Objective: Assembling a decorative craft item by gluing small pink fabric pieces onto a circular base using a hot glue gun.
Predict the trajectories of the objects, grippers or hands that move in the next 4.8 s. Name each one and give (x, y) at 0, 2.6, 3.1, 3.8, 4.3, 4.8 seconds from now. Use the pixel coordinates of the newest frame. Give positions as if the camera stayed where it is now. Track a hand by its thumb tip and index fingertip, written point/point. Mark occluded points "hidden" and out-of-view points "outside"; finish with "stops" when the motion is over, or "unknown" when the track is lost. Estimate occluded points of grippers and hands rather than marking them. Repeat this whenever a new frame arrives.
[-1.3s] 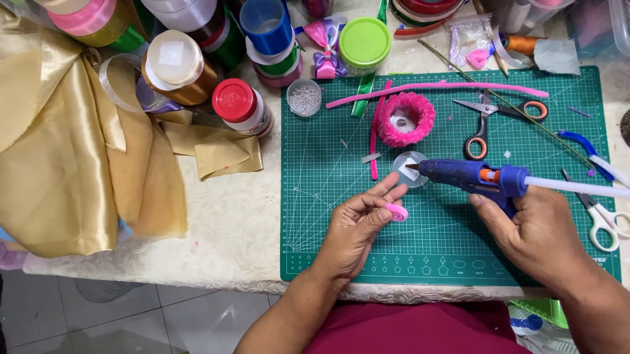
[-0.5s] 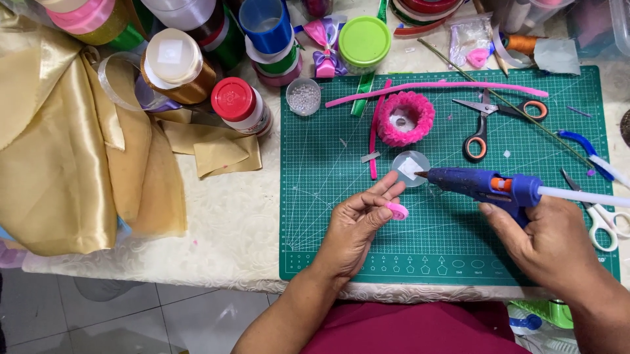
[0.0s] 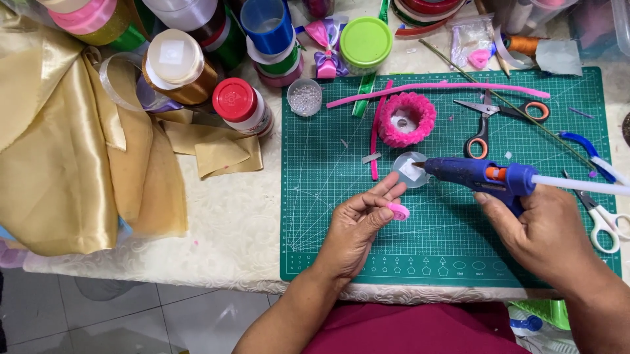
blue hot glue gun: (480, 176) hidden outside outside outside hidden
small pink coiled disc: (398, 210) (406, 217) (439, 252) (446, 272) (431, 202) (419, 168)
left hand: (392, 212)/(392, 207) (401, 220)/(401, 217) (432, 263)/(437, 257) (440, 281)/(445, 282) (419, 230)/(410, 211) (407, 214)/(403, 190)
right hand: (482, 201)/(516, 230) outside (495, 268)/(487, 244) (444, 287)/(438, 269) (430, 214)/(427, 195) (423, 172)/(421, 161)

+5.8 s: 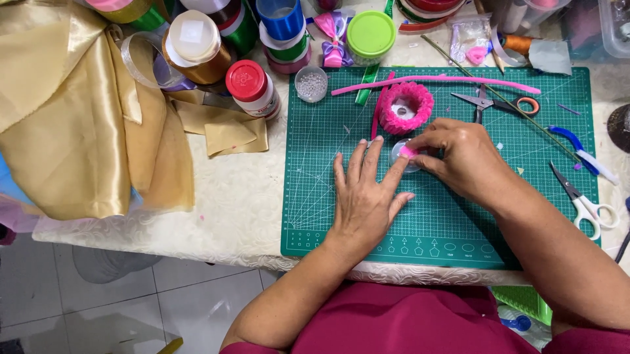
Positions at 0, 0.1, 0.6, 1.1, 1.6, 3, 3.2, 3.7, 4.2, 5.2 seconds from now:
left hand: (412, 192)/(404, 158) (413, 192)/(404, 159) (417, 191)/(405, 160) (417, 190)/(404, 160) (416, 189)/(403, 160) (417, 190)/(403, 165) (415, 188)/(401, 160) (417, 187)/(399, 162) (417, 186)/(404, 164) (404, 157)/(399, 157)
right hand: (414, 156)/(410, 146) (415, 155)/(410, 145) (417, 152)/(411, 148) (416, 154)/(411, 152) (415, 156)/(407, 155) (409, 160)/(405, 154) (407, 159)/(405, 154) (405, 158)/(403, 156) (424, 147)/(415, 144) (416, 155)/(413, 152)

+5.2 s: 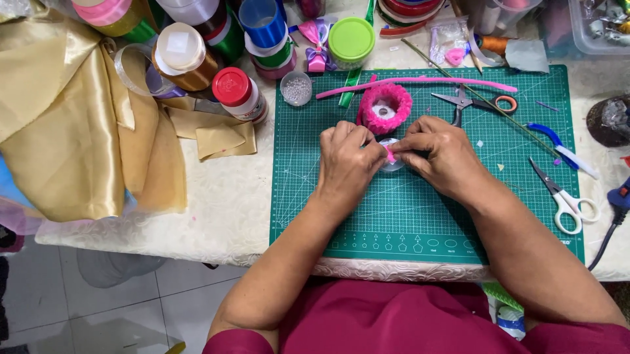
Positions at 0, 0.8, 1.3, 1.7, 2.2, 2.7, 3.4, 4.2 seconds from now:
small pink coiled disc: (390, 154) (390, 154) (389, 153) (391, 153) (393, 154) (397, 106) (386, 123) (389, 125)
clear round plastic cup base: (391, 156) (392, 155) (391, 155) (392, 155) (391, 155) (393, 107) (381, 128) (386, 130)
left hand: (388, 158)/(382, 157) (386, 147)/(384, 155) (389, 151)/(382, 155) (387, 154)/(385, 155) (364, 142)/(362, 121) (394, 106)/(380, 63) (393, 129)/(371, 79) (393, 131)/(376, 80)
right hand: (399, 155)/(395, 152) (400, 153)/(396, 151) (398, 154)/(396, 150) (397, 169)/(395, 135) (392, 172)/(384, 131) (394, 127)/(395, 89) (390, 131)/(394, 124) (394, 131)/(396, 120)

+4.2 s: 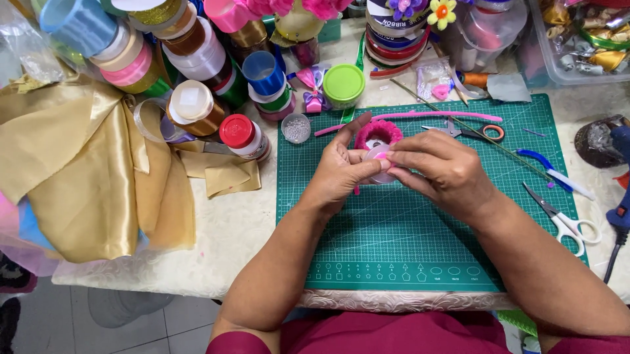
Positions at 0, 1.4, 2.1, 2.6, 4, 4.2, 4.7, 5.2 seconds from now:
blue hot glue gun: (624, 177) (624, 177) (624, 177) (624, 177) (469, 213) (469, 212) (467, 207) (470, 206)
small pink coiled disc: (383, 160) (403, 137) (392, 148) (383, 144) (387, 152) stops
clear round plastic cup base: (381, 164) (403, 140) (393, 149) (384, 149) (386, 157) stops
left hand: (388, 165)/(369, 118) (382, 152)/(361, 110) (384, 155)/(364, 111) (375, 151)/(373, 113) (385, 161)/(391, 133) stops
right hand: (387, 167)/(388, 156) (390, 165)/(412, 110) (378, 167)/(398, 116) (595, 206)/(608, 206) (458, 224)/(464, 209) (458, 222)/(465, 210) (458, 220)/(468, 212) (461, 220)/(471, 212)

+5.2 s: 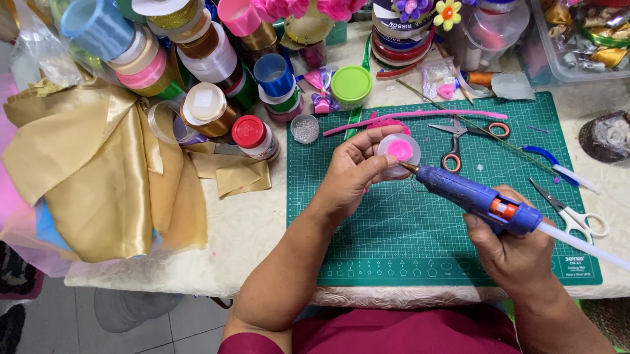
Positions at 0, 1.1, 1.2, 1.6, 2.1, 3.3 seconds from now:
blue hot glue gun: (480, 200) (494, 200) (495, 201) (497, 202) (534, 192) outside
small pink coiled disc: (400, 150) (397, 159) (396, 161) (398, 166) (399, 166) (303, 102)
clear round plastic cup base: (399, 155) (397, 161) (397, 162) (397, 166) (399, 166) (304, 107)
left hand: (397, 159)/(403, 130) (388, 167)/(405, 135) (387, 168)/(405, 137) (385, 172)/(406, 142) (393, 171)/(409, 140) (304, 112)/(278, 87)
right hand: (470, 215)/(480, 207) (484, 215)/(492, 208) (484, 215)/(492, 205) (484, 216)/(493, 208) (520, 209)/(531, 190) (377, 132)/(370, 128)

